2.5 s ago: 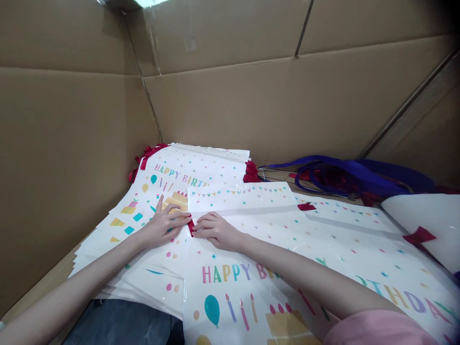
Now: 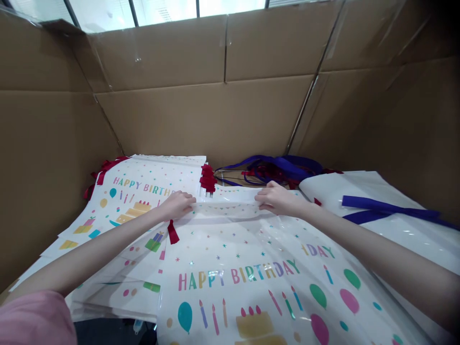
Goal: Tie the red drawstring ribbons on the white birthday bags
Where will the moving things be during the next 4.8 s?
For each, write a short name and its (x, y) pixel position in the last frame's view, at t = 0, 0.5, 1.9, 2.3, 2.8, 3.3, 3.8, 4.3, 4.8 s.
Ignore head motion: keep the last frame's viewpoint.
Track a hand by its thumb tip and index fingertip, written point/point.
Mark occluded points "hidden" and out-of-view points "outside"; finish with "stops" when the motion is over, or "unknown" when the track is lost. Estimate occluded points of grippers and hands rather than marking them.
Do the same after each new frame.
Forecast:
white birthday bag with red drawstring: (244, 287) (254, 291) (299, 325) (294, 297) (277, 269) (272, 262) (267, 258) stops
left hand: (192, 208)/(191, 208) (200, 193)/(192, 189) (225, 207)/(219, 200) (225, 200)/(221, 196) (222, 188)/(220, 187) (221, 192)/(222, 188) (218, 190)/(219, 188) (220, 188)/(225, 184) (243, 204)/(245, 202)
right hand: (261, 204)/(265, 207) (291, 192)/(300, 187) (334, 202)/(342, 197) (324, 197)/(318, 193) (308, 190)/(303, 189) (294, 195)/(287, 189) (274, 200)/(276, 192) (277, 211)/(275, 201) (294, 215)/(290, 207)

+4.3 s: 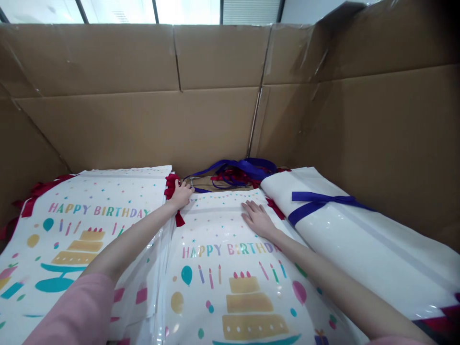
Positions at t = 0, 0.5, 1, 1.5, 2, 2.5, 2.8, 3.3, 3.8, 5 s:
white birthday bag with red drawstring: (236, 265) (241, 268) (243, 271) (244, 272) (237, 272) (236, 270) (235, 271) (233, 274) (231, 273) (182, 283)
white birthday bag with red drawstring: (93, 228) (93, 228) (93, 228) (93, 228) (93, 228) (93, 228) (93, 228) (93, 228) (99, 230) (97, 246)
left hand: (189, 198)/(194, 193) (212, 213)/(215, 210) (212, 213)/(215, 211) (212, 212)/(215, 210) (208, 214)/(211, 211) (208, 214)/(211, 211) (208, 214)/(211, 211) (209, 215)/(212, 212) (112, 251)/(121, 233) (96, 299)/(109, 264)
right hand: (244, 214)/(242, 204) (259, 216)/(256, 209) (280, 226)/(277, 217) (281, 224)/(280, 214) (275, 220)/(270, 212) (269, 212)/(265, 203) (264, 216)/(264, 205) (248, 219)/(248, 207) (246, 219)/(247, 206) (183, 206)/(183, 199)

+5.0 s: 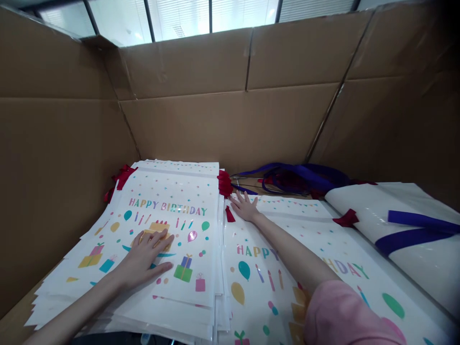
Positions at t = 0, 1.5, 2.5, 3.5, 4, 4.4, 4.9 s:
white birthday bag with red drawstring: (161, 221) (164, 230) (162, 239) (165, 255) (160, 253) (157, 256) (157, 256)
left hand: (168, 264)/(175, 238) (170, 271)/(179, 248) (176, 197)/(179, 187) (175, 181)/(174, 178) (174, 181)/(172, 180) stops
right hand: (231, 203)/(229, 196) (228, 171)/(230, 162) (209, 162)/(209, 166) (223, 165)/(219, 166) (272, 197)/(271, 196) (273, 194)/(273, 197) (270, 192)/(271, 199)

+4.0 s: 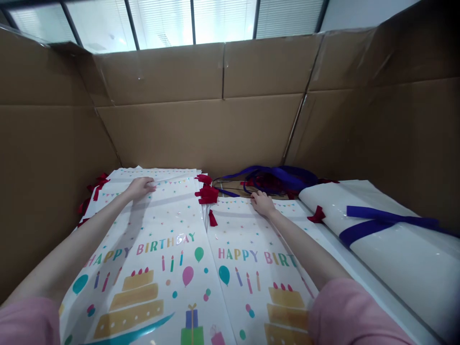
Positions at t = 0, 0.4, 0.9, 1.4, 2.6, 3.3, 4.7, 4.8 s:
white birthday bag with red drawstring: (273, 273) (274, 279) (274, 279) (275, 280) (271, 249) (266, 234) stops
left hand: (156, 188)/(154, 187) (156, 188)/(153, 187) (156, 189)/(152, 187) (156, 188)/(152, 187) (157, 188)/(153, 187) (157, 188)/(153, 188) (149, 200)/(155, 199) (146, 201)/(152, 200)
right hand: (252, 198)/(252, 198) (253, 195)/(254, 198) (251, 194)/(252, 200) (252, 195)/(253, 199) (250, 178)/(251, 183) (244, 180)/(244, 180) (188, 199)/(184, 201) (188, 200)/(183, 202)

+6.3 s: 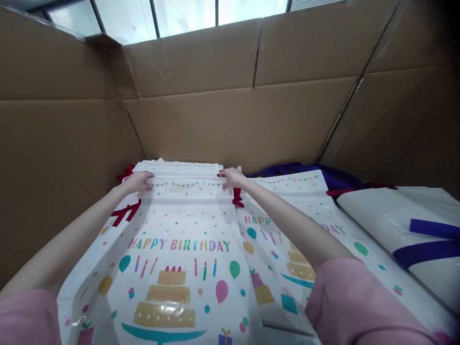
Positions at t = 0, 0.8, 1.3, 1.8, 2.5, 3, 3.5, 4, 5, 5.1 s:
white birthday bag with red drawstring: (175, 262) (180, 258) (181, 258) (184, 256) (192, 255) (254, 260) (286, 269) (287, 273) (293, 274) (291, 274)
left hand: (152, 187)/(154, 181) (153, 183)/(155, 178) (153, 183)/(154, 179) (155, 183)/(154, 179) (161, 181)/(156, 181) (209, 177)/(207, 173) (196, 194)/(189, 178) (195, 174)/(194, 165) (226, 191)/(218, 197) (227, 202)/(219, 205)
right hand: (224, 189)/(221, 180) (227, 183)/(226, 179) (228, 182)/(228, 179) (230, 181)/(230, 176) (238, 179)/(240, 175) (297, 174)/(297, 169) (312, 191)/(311, 189) (311, 194)/(311, 192) (270, 186)/(265, 183) (247, 190)/(242, 188)

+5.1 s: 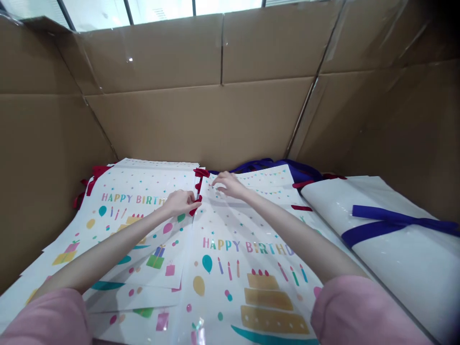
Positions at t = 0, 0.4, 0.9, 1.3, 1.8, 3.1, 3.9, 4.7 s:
left hand: (199, 201)/(192, 204) (199, 202)/(197, 209) (203, 202)/(202, 209) (209, 211)/(208, 217) (206, 200)/(205, 203) (228, 196)/(221, 206) (206, 195)/(203, 197) (214, 198)/(211, 201)
right hand: (220, 188)/(215, 186) (205, 194)/(203, 196) (205, 190)/(203, 195) (205, 190)/(206, 196) (212, 188)/(214, 193) (223, 190)/(226, 195) (210, 192)/(207, 195) (220, 193)/(223, 197)

